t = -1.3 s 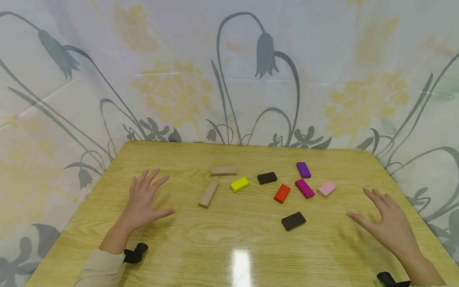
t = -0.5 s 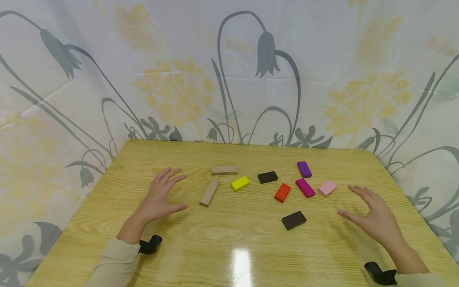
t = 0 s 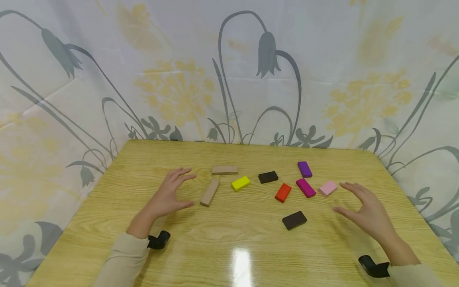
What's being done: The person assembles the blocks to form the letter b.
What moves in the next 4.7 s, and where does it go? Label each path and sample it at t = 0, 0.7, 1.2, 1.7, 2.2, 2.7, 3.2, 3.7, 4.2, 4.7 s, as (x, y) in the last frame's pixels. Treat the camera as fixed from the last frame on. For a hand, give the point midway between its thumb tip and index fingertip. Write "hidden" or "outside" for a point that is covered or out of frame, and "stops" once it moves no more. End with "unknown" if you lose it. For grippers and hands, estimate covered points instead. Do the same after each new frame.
yellow block: (240, 183) (240, 183) (240, 183) (240, 183) (240, 183) (240, 183) (240, 183) (242, 183) (245, 182) (249, 189)
left hand: (198, 189) (213, 186) (220, 183) (227, 182) (233, 181) (238, 179) (239, 180) (244, 184) (250, 183) (253, 190)
right hand: (337, 195) (330, 195) (325, 194) (319, 192) (314, 190) (312, 188) (309, 186) stops

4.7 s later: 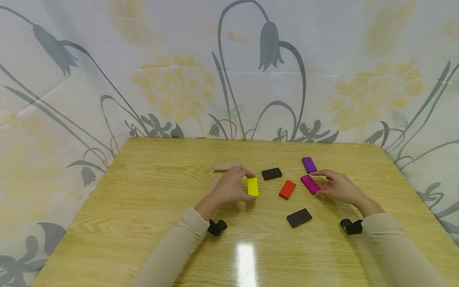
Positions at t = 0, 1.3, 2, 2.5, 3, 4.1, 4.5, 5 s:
yellow block: (252, 187) (256, 221) (256, 244) (257, 249) (258, 250) stops
magenta block: (311, 184) (311, 184) (310, 185) (311, 185) (311, 184) (292, 194) (282, 199) (270, 204)
left hand: (256, 188) (260, 221) (262, 244) (263, 250) (264, 251) (265, 253) (264, 249) (250, 236)
right hand: (313, 184) (312, 185) (309, 186) (309, 186) (309, 184) (291, 195) (280, 201) (269, 206)

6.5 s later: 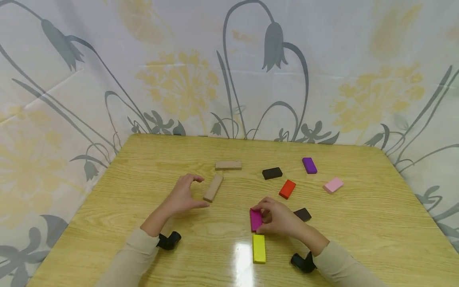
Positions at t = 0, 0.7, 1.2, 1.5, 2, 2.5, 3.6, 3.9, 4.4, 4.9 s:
plain wooden block: (213, 187) (213, 187) (213, 188) (214, 188) (218, 185) (223, 187) (225, 188) (225, 189) (225, 190) (230, 190)
plain wooden block: (228, 165) (228, 165) (228, 165) (228, 165) (228, 165) (228, 165) (239, 172) (239, 174) (240, 176) (243, 175)
left hand: (209, 191) (214, 188) (215, 188) (216, 187) (222, 184) (225, 185) (228, 187) (227, 188) (228, 189) (233, 189)
right hand: (256, 220) (257, 218) (258, 198) (257, 194) (254, 187) (247, 176) (241, 175) (241, 176) (240, 178) (242, 173)

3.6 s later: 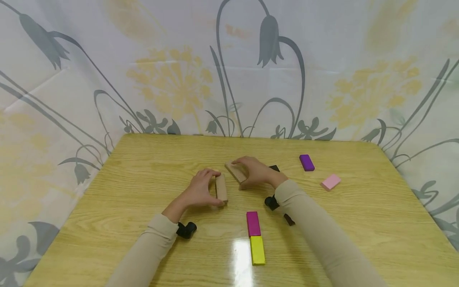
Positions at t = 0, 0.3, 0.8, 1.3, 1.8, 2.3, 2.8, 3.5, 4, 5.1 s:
plain wooden block: (222, 188) (221, 189) (222, 190) (226, 190) (235, 191) (242, 193) (247, 195) (249, 198) stops
plain wooden block: (236, 171) (236, 173) (237, 175) (240, 174) (247, 168) (251, 166) (255, 167) (256, 166) (252, 169) (247, 173)
left hand: (225, 187) (224, 188) (225, 189) (230, 188) (239, 190) (245, 192) (250, 193) (251, 193) (250, 193) (250, 202)
right hand: (238, 174) (238, 175) (237, 177) (239, 172) (244, 168) (248, 167) (252, 167) (253, 167) (250, 169) (245, 175)

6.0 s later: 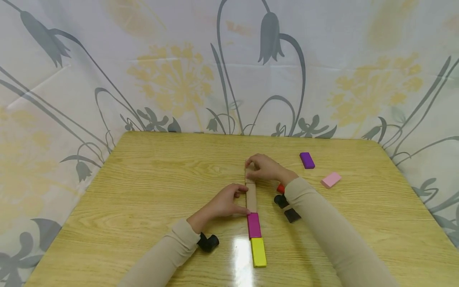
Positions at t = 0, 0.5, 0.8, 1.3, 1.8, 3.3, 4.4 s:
red block: (281, 189) (281, 189) (281, 189) (281, 189) (286, 185) (281, 189) (268, 204)
left hand: (251, 199) (253, 202) (256, 214) stops
right hand: (248, 170) (255, 165) (263, 169) (276, 180) (284, 186) (285, 190) (272, 205)

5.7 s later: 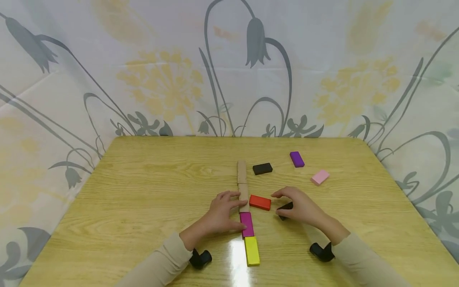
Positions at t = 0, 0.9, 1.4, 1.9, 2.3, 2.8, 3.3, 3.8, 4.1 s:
right hand: (275, 204) (285, 208) (281, 207) (278, 207) (278, 205) (279, 206) (277, 207) (287, 198) (298, 194)

